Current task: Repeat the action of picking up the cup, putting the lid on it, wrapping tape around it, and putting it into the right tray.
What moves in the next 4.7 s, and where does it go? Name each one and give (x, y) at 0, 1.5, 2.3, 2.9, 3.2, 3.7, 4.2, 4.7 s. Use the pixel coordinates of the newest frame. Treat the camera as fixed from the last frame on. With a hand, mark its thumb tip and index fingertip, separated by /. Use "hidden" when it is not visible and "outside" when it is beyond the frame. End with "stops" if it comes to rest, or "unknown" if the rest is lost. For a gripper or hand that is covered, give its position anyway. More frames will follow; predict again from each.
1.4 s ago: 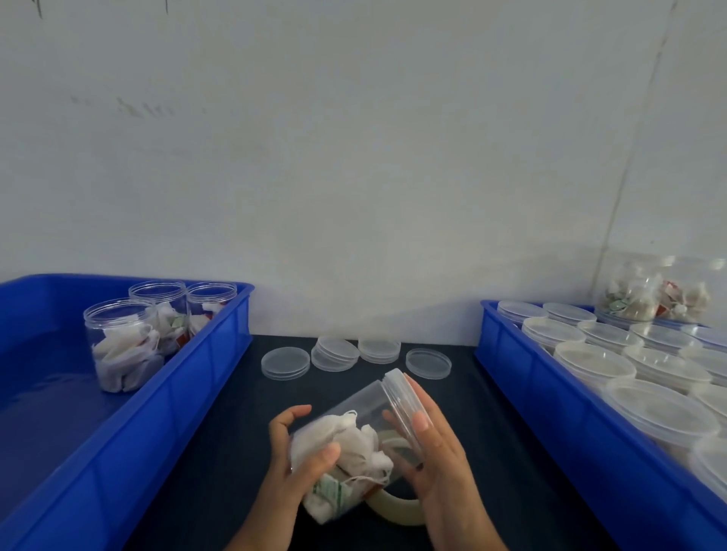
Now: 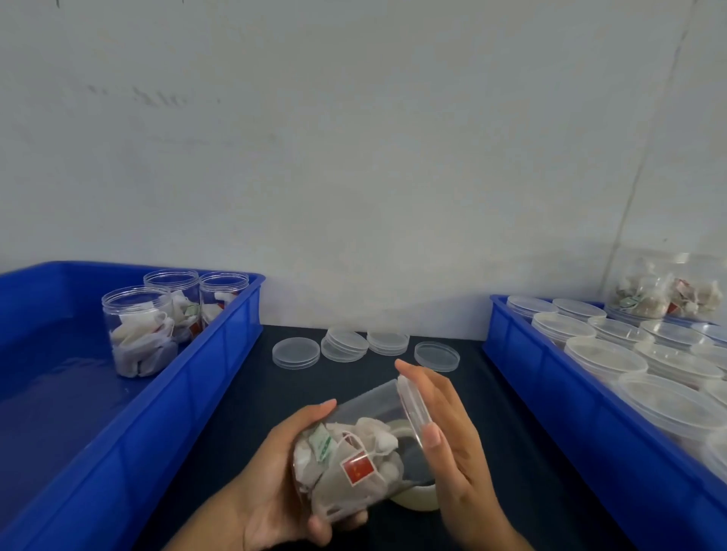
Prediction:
clear plastic jar of tea bags: (358, 452) (378, 449) (319, 409) (325, 420) (325, 413) stops
clear round screw lid: (418, 418) (440, 434) (322, 357) (324, 371) stops
roll of clear tape: (416, 475) (416, 475) (416, 475) (419, 451) (407, 445) (397, 456) (391, 457) (391, 458)
left hand: (348, 414)/(387, 455) (377, 471)/(358, 412) (346, 439)/(294, 388) (354, 431)/(286, 373) (387, 460)/(388, 431) (370, 456)/(370, 455) (365, 452)/(371, 455) (373, 453)/(375, 444)
right hand: (419, 406)/(396, 357) (432, 386)/(408, 386) (383, 445)/(387, 412) (388, 438)/(399, 448) (380, 461)/(374, 426) (359, 475)/(368, 447) (362, 474)/(372, 452) (364, 469)/(375, 446)

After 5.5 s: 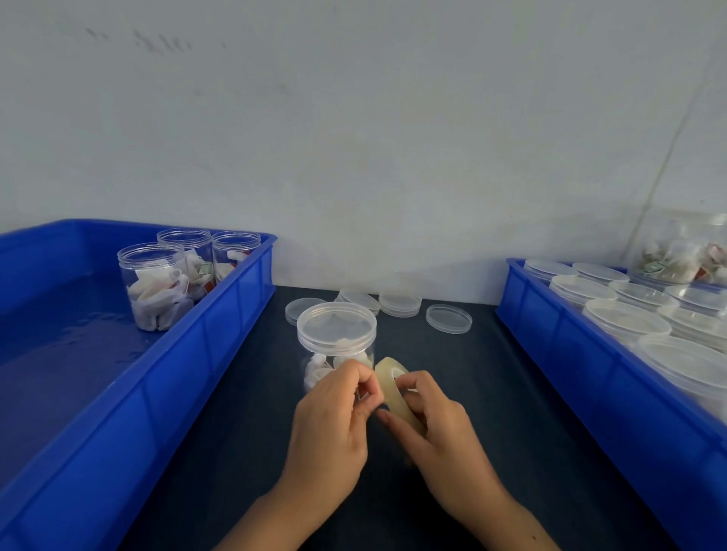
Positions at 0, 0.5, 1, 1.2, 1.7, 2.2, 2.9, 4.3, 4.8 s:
clear plastic jar of tea bags: (336, 364) (336, 364) (336, 364) (336, 364) (344, 371) (352, 383) (376, 418) (374, 426) (376, 426)
clear round screw lid: (336, 325) (336, 325) (336, 325) (336, 325) (340, 326) (350, 326) (382, 349) (380, 355) (378, 355)
roll of clear tape: (401, 398) (402, 392) (396, 390) (401, 400) (416, 379) (431, 396) (455, 403) (449, 410) (448, 404)
left hand: (375, 392)/(378, 398) (379, 382)/(379, 384) (392, 395)/(377, 396) (393, 384)/(373, 390) (358, 356)/(337, 323) (377, 380)/(325, 308) (397, 393)/(368, 315) (401, 383)/(368, 333) (400, 381)/(365, 333)
right hand: (374, 412)/(388, 391) (381, 403)/(377, 404) (387, 401)/(366, 401) (388, 395)/(369, 381) (404, 386)/(402, 404) (421, 367)/(428, 401) (426, 366)/(430, 385) (413, 374)/(429, 403) (423, 361)/(410, 360)

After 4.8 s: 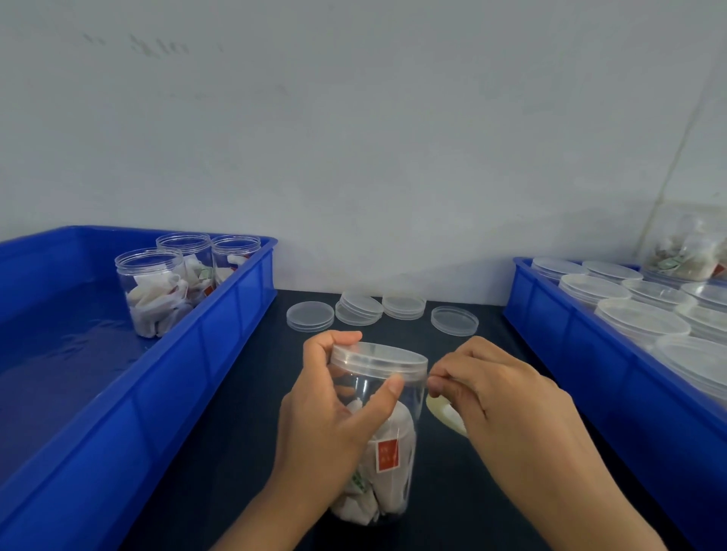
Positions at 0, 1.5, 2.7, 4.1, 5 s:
clear plastic jar of tea bags: (377, 437) (357, 416) (356, 434) (359, 434) (338, 422)
clear round screw lid: (379, 360) (371, 360) (370, 360) (364, 361) (349, 351)
roll of clear tape: (452, 414) (430, 480) (440, 371) (429, 401) (425, 384)
left hand: (401, 389)/(365, 338) (398, 405)/(363, 340) (389, 383)/(354, 351) (388, 371)/(330, 305) (384, 371)/(338, 322)
right hand: (426, 367)/(413, 365) (387, 392)/(379, 332) (423, 382)/(443, 413) (393, 386)/(375, 340) (411, 372)/(413, 378)

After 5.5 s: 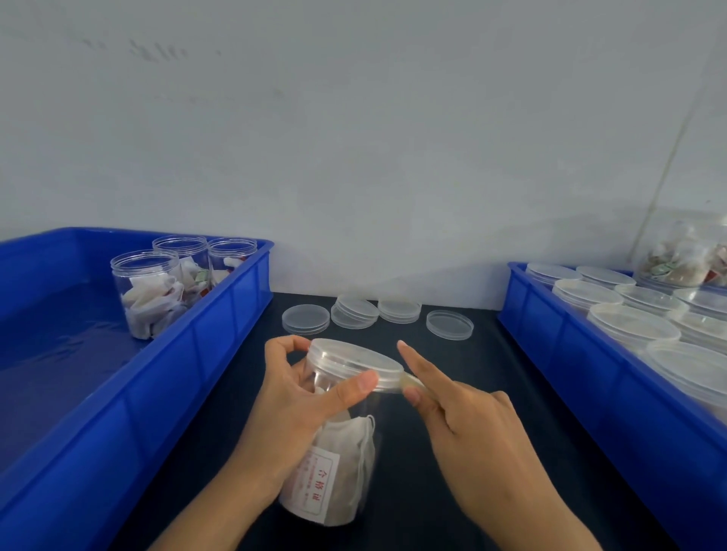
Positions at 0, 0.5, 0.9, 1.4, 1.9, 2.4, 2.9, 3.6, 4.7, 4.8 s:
clear plastic jar of tea bags: (338, 436) (346, 430) (333, 429) (341, 437) (347, 446) (345, 441) (326, 430) (340, 443) (324, 424) (326, 424)
clear round screw lid: (356, 364) (356, 359) (346, 358) (352, 360) (359, 367) (352, 362) (337, 356) (357, 366) (330, 352) (335, 352)
roll of clear tape: (417, 386) (406, 385) (395, 393) (423, 389) (411, 383) (407, 397) (403, 412) (417, 388) (404, 389) (410, 391)
left hand: (381, 386)/(325, 337) (366, 367)/(328, 311) (384, 380)/(340, 345) (377, 373)/(354, 357) (377, 372)/(336, 351) (391, 391)/(322, 323) (387, 387)/(331, 339) (365, 408)/(338, 345) (361, 379)/(320, 333) (370, 378)/(326, 331)
right hand: (412, 376)/(403, 317) (409, 378)/(393, 323) (398, 382)/(385, 328) (416, 381)/(423, 395) (427, 382)/(394, 337) (400, 383)/(379, 345) (395, 384)/(416, 457) (411, 384)/(399, 341) (388, 391)/(388, 359) (394, 398)/(402, 405)

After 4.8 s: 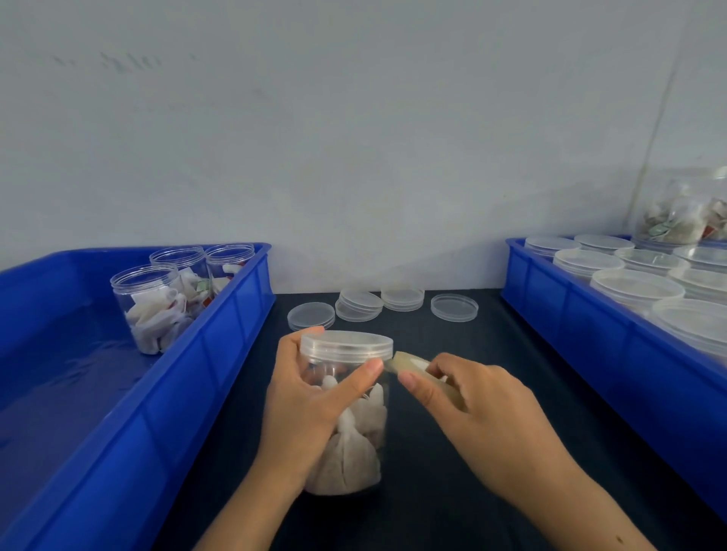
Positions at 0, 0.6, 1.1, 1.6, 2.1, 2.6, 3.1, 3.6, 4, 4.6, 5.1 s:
clear plastic jar of tea bags: (345, 417) (355, 419) (362, 419) (368, 415) (355, 410) (352, 414) (355, 419) (360, 409) (342, 413) (349, 418) (356, 427)
clear round screw lid: (346, 345) (366, 353) (368, 353) (380, 350) (358, 347) (361, 350) (361, 355) (366, 348) (342, 349) (353, 351) (361, 358)
roll of clear tape: (425, 375) (436, 359) (447, 394) (444, 396) (419, 380) (440, 370) (441, 374) (429, 384) (414, 384) (438, 369) (442, 378)
left hand: (384, 367)/(335, 325) (382, 400)/(348, 334) (382, 403)/(344, 334) (382, 382)/(359, 342) (403, 391)/(344, 325) (387, 398)/(337, 317) (384, 408)/(335, 335) (412, 405)/(347, 311) (392, 383)/(327, 327) (382, 402)/(350, 330) (381, 418)/(357, 340)
right hand: (412, 383)/(418, 390) (420, 372)/(447, 392) (418, 370)/(413, 331) (414, 364)/(397, 329) (402, 374)/(391, 337) (414, 366)/(409, 340) (418, 380)/(390, 331) (404, 378)/(393, 329) (395, 378)/(384, 353) (424, 382)/(413, 355) (414, 373)/(398, 343)

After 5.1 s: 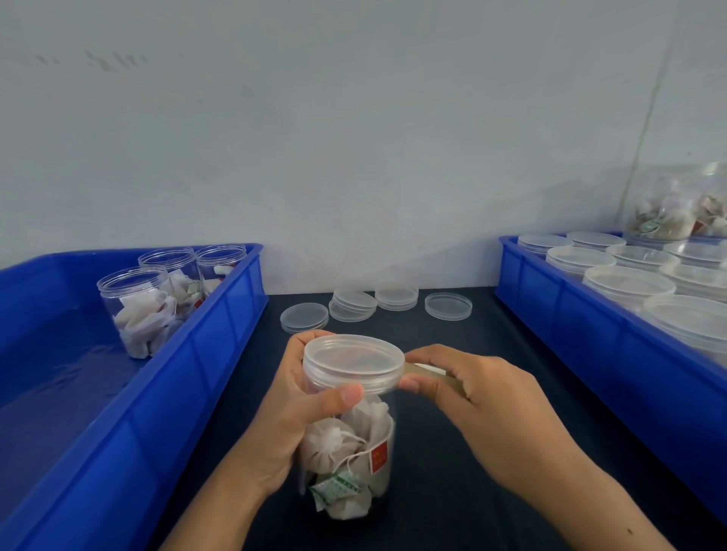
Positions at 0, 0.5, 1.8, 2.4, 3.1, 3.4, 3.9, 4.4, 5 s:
clear plastic jar of tea bags: (349, 431) (353, 424) (337, 383) (322, 367) (334, 358) (339, 361) (399, 377) (336, 357) (338, 362)
clear round screw lid: (353, 360) (362, 354) (346, 361) (330, 349) (357, 347) (380, 351) (441, 371) (359, 347) (348, 344)
roll of clear tape: (435, 378) (431, 384) (407, 381) (399, 359) (425, 355) (431, 347) (502, 307) (407, 395) (407, 431)
left hand: (373, 421)/(349, 341) (374, 379)/(345, 327) (397, 415)/(331, 315) (397, 389)/(309, 298) (406, 385)/(327, 291) (409, 403)/(343, 284) (484, 431)/(420, 301) (388, 386)/(328, 299) (409, 384)/(326, 293)
right hand: (406, 375)/(390, 343) (415, 379)/(397, 365) (392, 385)/(416, 417) (389, 378)/(402, 406) (409, 350)/(423, 385) (425, 352)/(435, 384) (500, 292)/(505, 334) (390, 381)/(404, 400) (391, 345)/(364, 321)

